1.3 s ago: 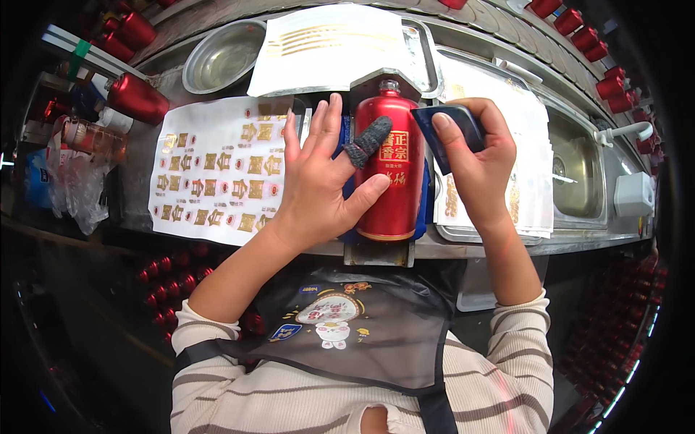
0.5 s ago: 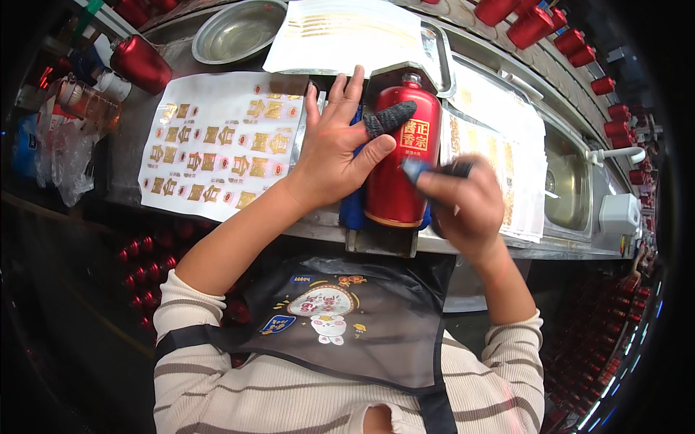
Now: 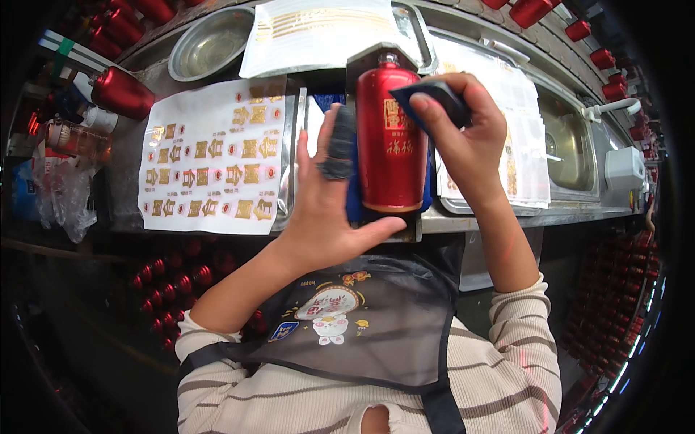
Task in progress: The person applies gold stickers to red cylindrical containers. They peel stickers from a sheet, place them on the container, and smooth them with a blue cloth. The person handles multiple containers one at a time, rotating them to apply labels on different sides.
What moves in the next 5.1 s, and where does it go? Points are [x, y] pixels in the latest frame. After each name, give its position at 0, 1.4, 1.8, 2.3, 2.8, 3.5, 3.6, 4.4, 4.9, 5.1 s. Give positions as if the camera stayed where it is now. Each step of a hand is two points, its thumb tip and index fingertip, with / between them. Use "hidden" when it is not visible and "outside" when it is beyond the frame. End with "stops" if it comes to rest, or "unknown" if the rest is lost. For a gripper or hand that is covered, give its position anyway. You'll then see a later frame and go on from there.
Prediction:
dark blue squeegee card: [430, 103] [473, 191] [477, 187] [474, 202] [438, 199] [425, 190] [424, 190] [426, 195] [436, 192] [432, 189]
gold two-character sticker: [162, 132] [162, 132] [167, 124] [174, 114] [327, 170] [384, 130] [383, 130] [388, 129] stops
left hand: [395, 222]/[352, 115] [202, 124]/[195, 128] [185, 103]/[167, 92] [173, 95]/[166, 99] [300, 152]/[294, 106] [382, 83]/[379, 70] [382, 83]/[379, 70] [386, 83]/[385, 67] [373, 125]/[360, 100] [388, 146]/[366, 119]
right hand: [414, 103]/[427, 89] [459, 158]/[457, 142] [465, 153]/[464, 138] [463, 167]/[462, 148] [417, 200]/[430, 141] [400, 142]/[419, 113] [400, 141]/[419, 113] [398, 151]/[423, 117] [422, 141]/[434, 103] [413, 145]/[426, 86]

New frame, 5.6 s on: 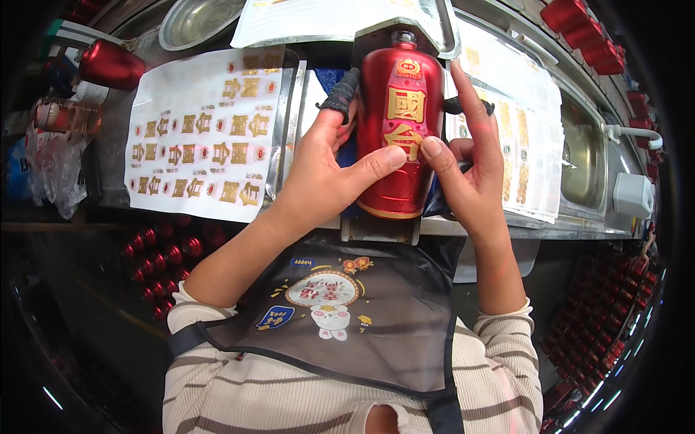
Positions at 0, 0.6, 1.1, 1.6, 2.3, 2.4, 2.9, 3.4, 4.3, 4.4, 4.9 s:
dark blue squeegee card: [439, 195] [432, 194] [431, 191] [434, 190] [435, 191] [441, 186] [440, 170] [437, 161] stops
left hand: [395, 157]/[366, 87] [394, 148]/[368, 86] [399, 153]/[370, 94] [405, 152]/[373, 112] [404, 152]/[374, 110] [404, 144]/[374, 96] [396, 96]/[374, 77] [405, 73]/[388, 67] [402, 78]/[388, 63] [400, 79]/[386, 64] [405, 67]/[387, 70]
right hand: [419, 144]/[450, 72] [412, 142]/[419, 82] [406, 132]/[409, 68] [406, 134]/[409, 65] [406, 134]/[419, 55] [421, 127]/[441, 52] [419, 104]/[439, 75] [411, 86]/[424, 69] [418, 71]/[428, 67] [415, 73]/[425, 69] [421, 72]/[424, 69]

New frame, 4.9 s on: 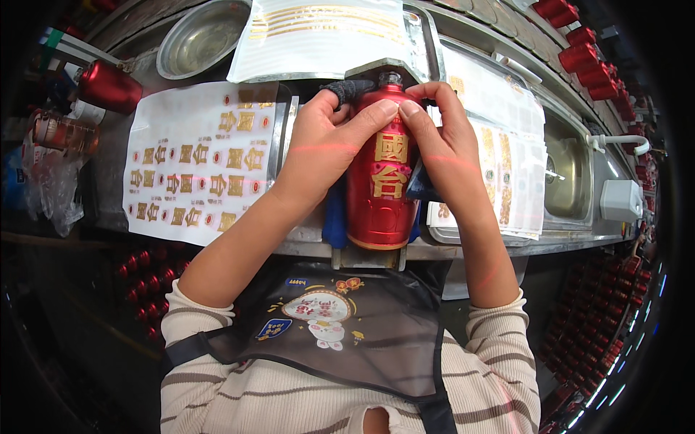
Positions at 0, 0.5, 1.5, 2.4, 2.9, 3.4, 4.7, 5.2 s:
dark blue squeegee card: [421, 183] [432, 201] [423, 228] [425, 221] [426, 202] [424, 193] [464, 76] [399, 164]
left hand: [392, 102]/[375, 101] [390, 129]/[363, 109] [380, 177]/[354, 125] [380, 171]/[355, 119] [379, 131]/[355, 94] [397, 117]/[372, 91] [388, 179]/[349, 156] [357, 161]/[346, 119]
right hand: [407, 104]/[410, 98] [421, 130]/[426, 104] [400, 171]/[429, 116] [403, 165]/[430, 113] [408, 128]/[426, 97] [405, 119]/[423, 94] [456, 66]/[462, 50] [414, 198]/[401, 180]

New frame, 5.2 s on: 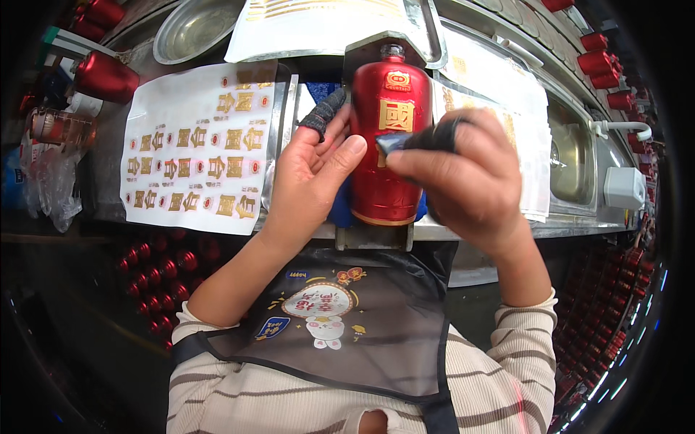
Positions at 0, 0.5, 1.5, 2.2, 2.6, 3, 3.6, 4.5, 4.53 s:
dark blue squeegee card: [404, 142] [436, 179] [422, 212] [418, 212] [415, 213] [452, 194] [383, 223] [440, 179] [441, 179]
gold two-character sticker: [395, 131] [390, 131] [394, 132] [392, 137] [393, 137] [397, 131] [402, 132] [379, 129] [381, 129]
left hand: [359, 142]/[348, 103] [376, 156]/[360, 108] [364, 188]/[355, 161] [372, 140]/[365, 122] [387, 115]/[380, 93] [386, 141]/[384, 107] [324, 171]/[323, 130] [376, 144]/[354, 112] [379, 144]/[357, 111]
right hand: [420, 180]/[407, 158] [431, 175]/[450, 158] [411, 150]/[432, 136] [408, 154]/[430, 139] [405, 154]/[428, 141] [445, 132]/[439, 134] [395, 244]/[388, 236] [437, 164]/[450, 155] [437, 165]/[450, 155]

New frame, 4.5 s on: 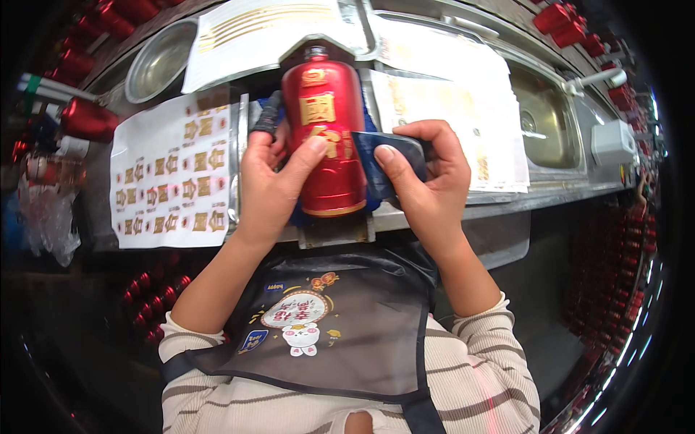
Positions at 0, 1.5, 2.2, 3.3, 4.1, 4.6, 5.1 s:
dark blue squeegee card: [389, 162] hidden [531, 183] [416, 223] [413, 220] [411, 215] [398, 218]
gold band sticker with green emblem: hidden hidden [507, 135] [342, 177] stops
left hand: [320, 140]/[300, 115] [322, 161]/[317, 126] [274, 171]/[263, 127] [286, 172]/[277, 159] [293, 166]/[285, 160] [292, 163]/[288, 139] [322, 175]/[295, 118]
right hand: [380, 148]/[395, 136] [486, 154]/[509, 150] [528, 140]/[533, 147] [387, 168]/[392, 171] [383, 165]/[388, 167] [386, 162]/[389, 154] [360, 167]/[380, 132]

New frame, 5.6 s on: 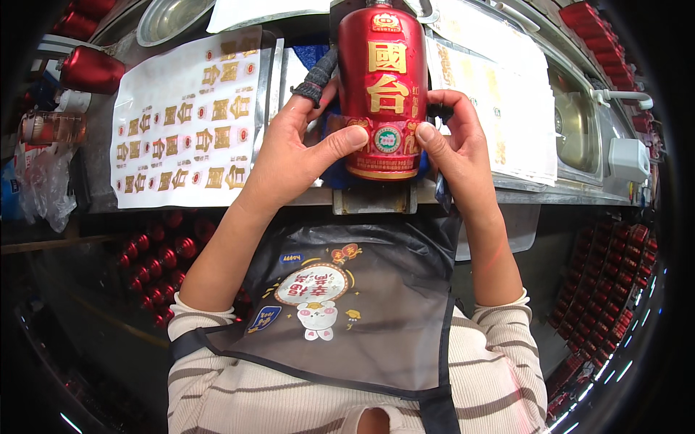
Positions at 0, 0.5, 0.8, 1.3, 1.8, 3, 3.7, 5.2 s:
dark blue squeegee card: [444, 192] [450, 191] [443, 207] [455, 197] [447, 216] [446, 155] [444, 159] [399, 243]
gold two-character sticker: [388, 75] [391, 74] [387, 75] [390, 74] [391, 75] [391, 75] [388, 73] [408, 62]
gold band sticker with green emblem: [388, 139] [394, 139] [397, 139] [398, 136] [389, 138] [388, 139] [387, 139] [424, 129]
left hand: [367, 133]/[338, 70] [366, 145]/[340, 75] [370, 160]/[343, 77] [366, 149]/[344, 76] [367, 155]/[338, 70] [359, 154]/[339, 83] [362, 154]/[337, 79] [382, 175]/[349, 69]
right hand: [416, 125]/[427, 97] [433, 131]/[429, 98] [411, 156]/[428, 102] [438, 143]/[430, 100] [414, 152]/[426, 100] [447, 140]/[454, 110] [450, 144]/[466, 128] [395, 231]/[376, 183]

